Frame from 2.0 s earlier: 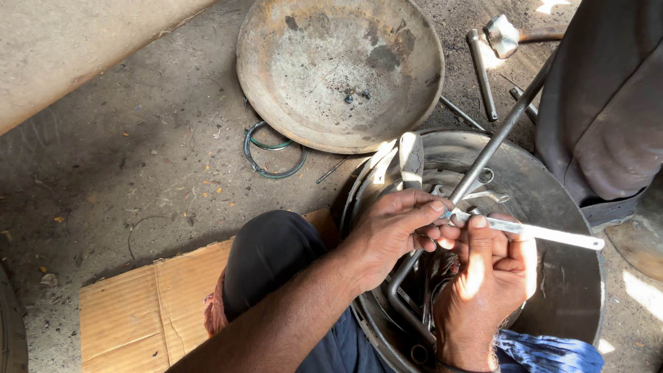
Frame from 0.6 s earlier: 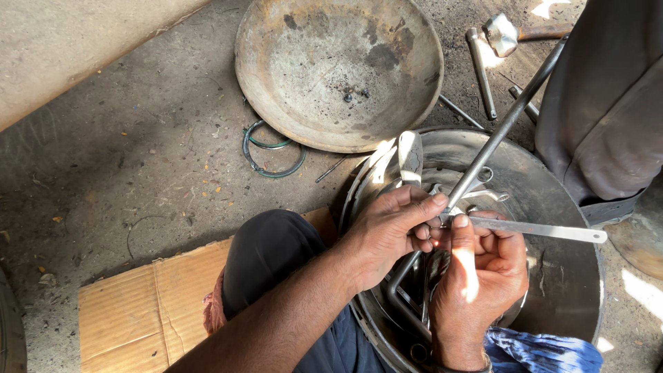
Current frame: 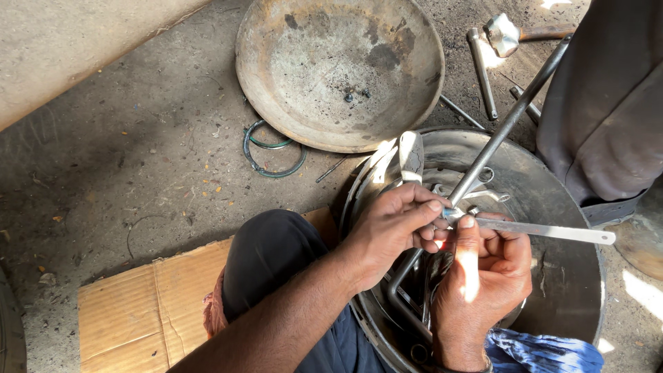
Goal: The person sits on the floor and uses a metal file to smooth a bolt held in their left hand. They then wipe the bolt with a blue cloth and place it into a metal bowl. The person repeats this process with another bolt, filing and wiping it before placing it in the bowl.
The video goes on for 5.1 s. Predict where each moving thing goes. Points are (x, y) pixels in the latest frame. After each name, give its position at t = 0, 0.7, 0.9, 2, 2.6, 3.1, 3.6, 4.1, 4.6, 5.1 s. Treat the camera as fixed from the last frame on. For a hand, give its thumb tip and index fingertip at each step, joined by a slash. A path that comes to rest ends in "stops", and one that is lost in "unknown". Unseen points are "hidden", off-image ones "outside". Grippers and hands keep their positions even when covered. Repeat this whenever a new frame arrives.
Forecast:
flat metal file blade: (532, 229) (539, 232) (539, 230) (538, 234) (541, 237) (538, 237) (533, 230) (531, 239) (535, 241) (517, 232)
left hand: (437, 204)/(445, 210) (442, 217)/(444, 212) (441, 218)/(445, 212) (440, 212)/(439, 207) (445, 216)/(449, 208) stops

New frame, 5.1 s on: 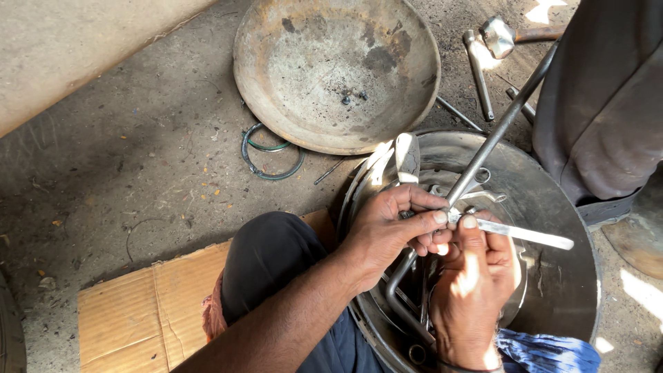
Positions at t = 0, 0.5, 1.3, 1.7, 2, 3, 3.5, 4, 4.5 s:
flat metal file blade: (513, 231) (527, 239) (517, 226) (532, 237) (527, 237) (532, 244) (519, 245) (530, 246) (524, 243)
right hand: (472, 219)/(465, 212) (475, 220)/(470, 222) (482, 218)/(479, 212) (475, 218)/(472, 212) (470, 219)/(463, 215) (464, 220)/(471, 213) (458, 221)/(464, 213) (467, 221)/(470, 213) (461, 219)/(466, 212)

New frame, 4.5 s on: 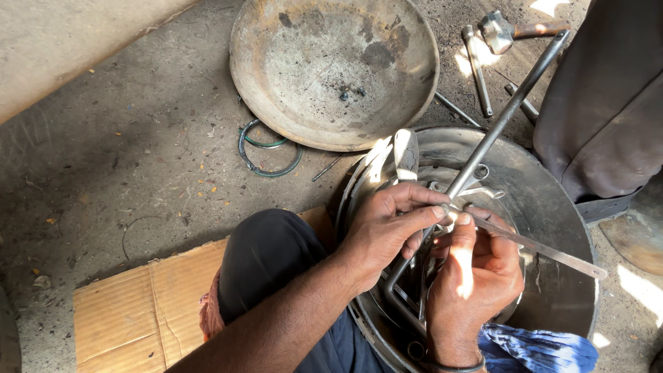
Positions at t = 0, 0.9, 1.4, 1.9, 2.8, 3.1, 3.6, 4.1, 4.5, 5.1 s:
right hand: (463, 217)/(468, 210) (471, 218)/(464, 214) (471, 219)/(465, 217) (475, 220)/(469, 216) (473, 220)/(466, 220) (470, 219)/(462, 223) (475, 220)/(466, 220) (476, 221)/(466, 221) (467, 218)/(455, 227) (476, 221)/(466, 215)

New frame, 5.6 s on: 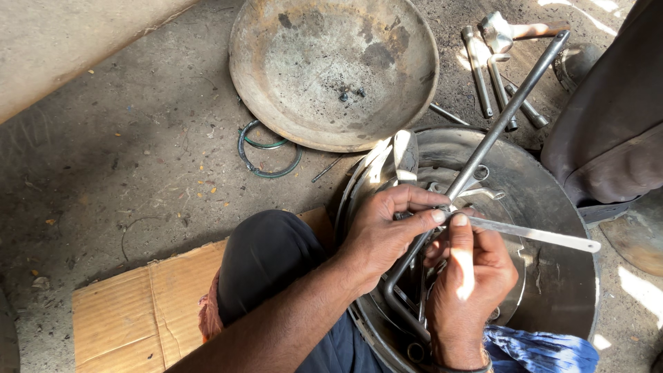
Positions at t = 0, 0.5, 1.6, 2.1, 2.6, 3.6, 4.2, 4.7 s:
flat metal file blade: (522, 231) (530, 237) (526, 235) (535, 233) (533, 233) (540, 232) (537, 232) (534, 226)
left hand: (437, 216)/(446, 204) (438, 213)/(439, 204) (434, 211)/(439, 203) (448, 222)/(458, 214) (439, 225)/(451, 206) (448, 227)/(454, 212) (448, 222)/(455, 212) (444, 223)/(451, 212)
right hand: (460, 219)/(449, 218) (468, 219)/(457, 219) (458, 217)/(446, 227) (468, 216)/(455, 223) (475, 219)/(459, 221) (483, 221)/(464, 223) (484, 218)/(461, 221) (469, 218)/(451, 223)

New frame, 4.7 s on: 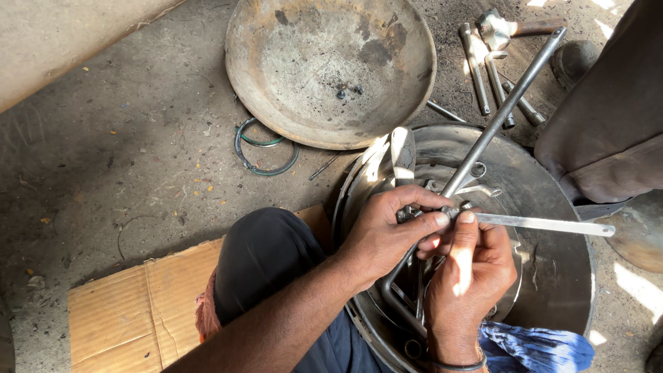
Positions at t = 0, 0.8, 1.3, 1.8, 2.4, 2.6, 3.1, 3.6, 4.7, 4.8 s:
flat metal file blade: (534, 222) (529, 220) (524, 219) (522, 215) (520, 215) (518, 218) (497, 218) (487, 216) hidden hidden
small steel bolt: (444, 212) (444, 213) (442, 214) (443, 212) (440, 212) (438, 210) (379, 175) hidden (263, 65) (263, 65)
left hand: (443, 219)/(451, 208) (443, 218)/(450, 214) (442, 217)/(453, 212) (441, 217)/(451, 216) (440, 215)/(449, 213) (442, 214)/(456, 222) (390, 195)/(407, 189) (328, 87)/(327, 98) (309, 63)/(309, 76) (299, 60)/(297, 74)
right hand: (469, 214)/(451, 219) (465, 213)/(447, 216) (475, 214)/(451, 218) (468, 216)/(448, 217) (465, 217)/(447, 217) (464, 220)/(446, 224) (456, 231)/(452, 222) (448, 231)/(444, 228) outside outside

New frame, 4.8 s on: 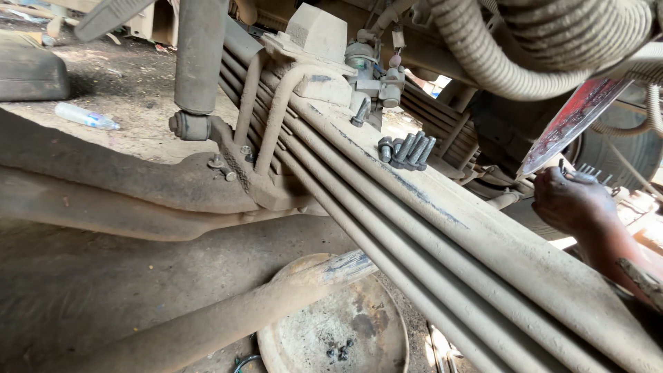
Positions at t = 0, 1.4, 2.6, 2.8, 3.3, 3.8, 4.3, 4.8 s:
left hand: (310, 276)/(303, 282) outside outside outside outside outside outside outside
right hand: (577, 174)/(569, 178) (494, 363)/(479, 367) outside outside outside outside outside outside

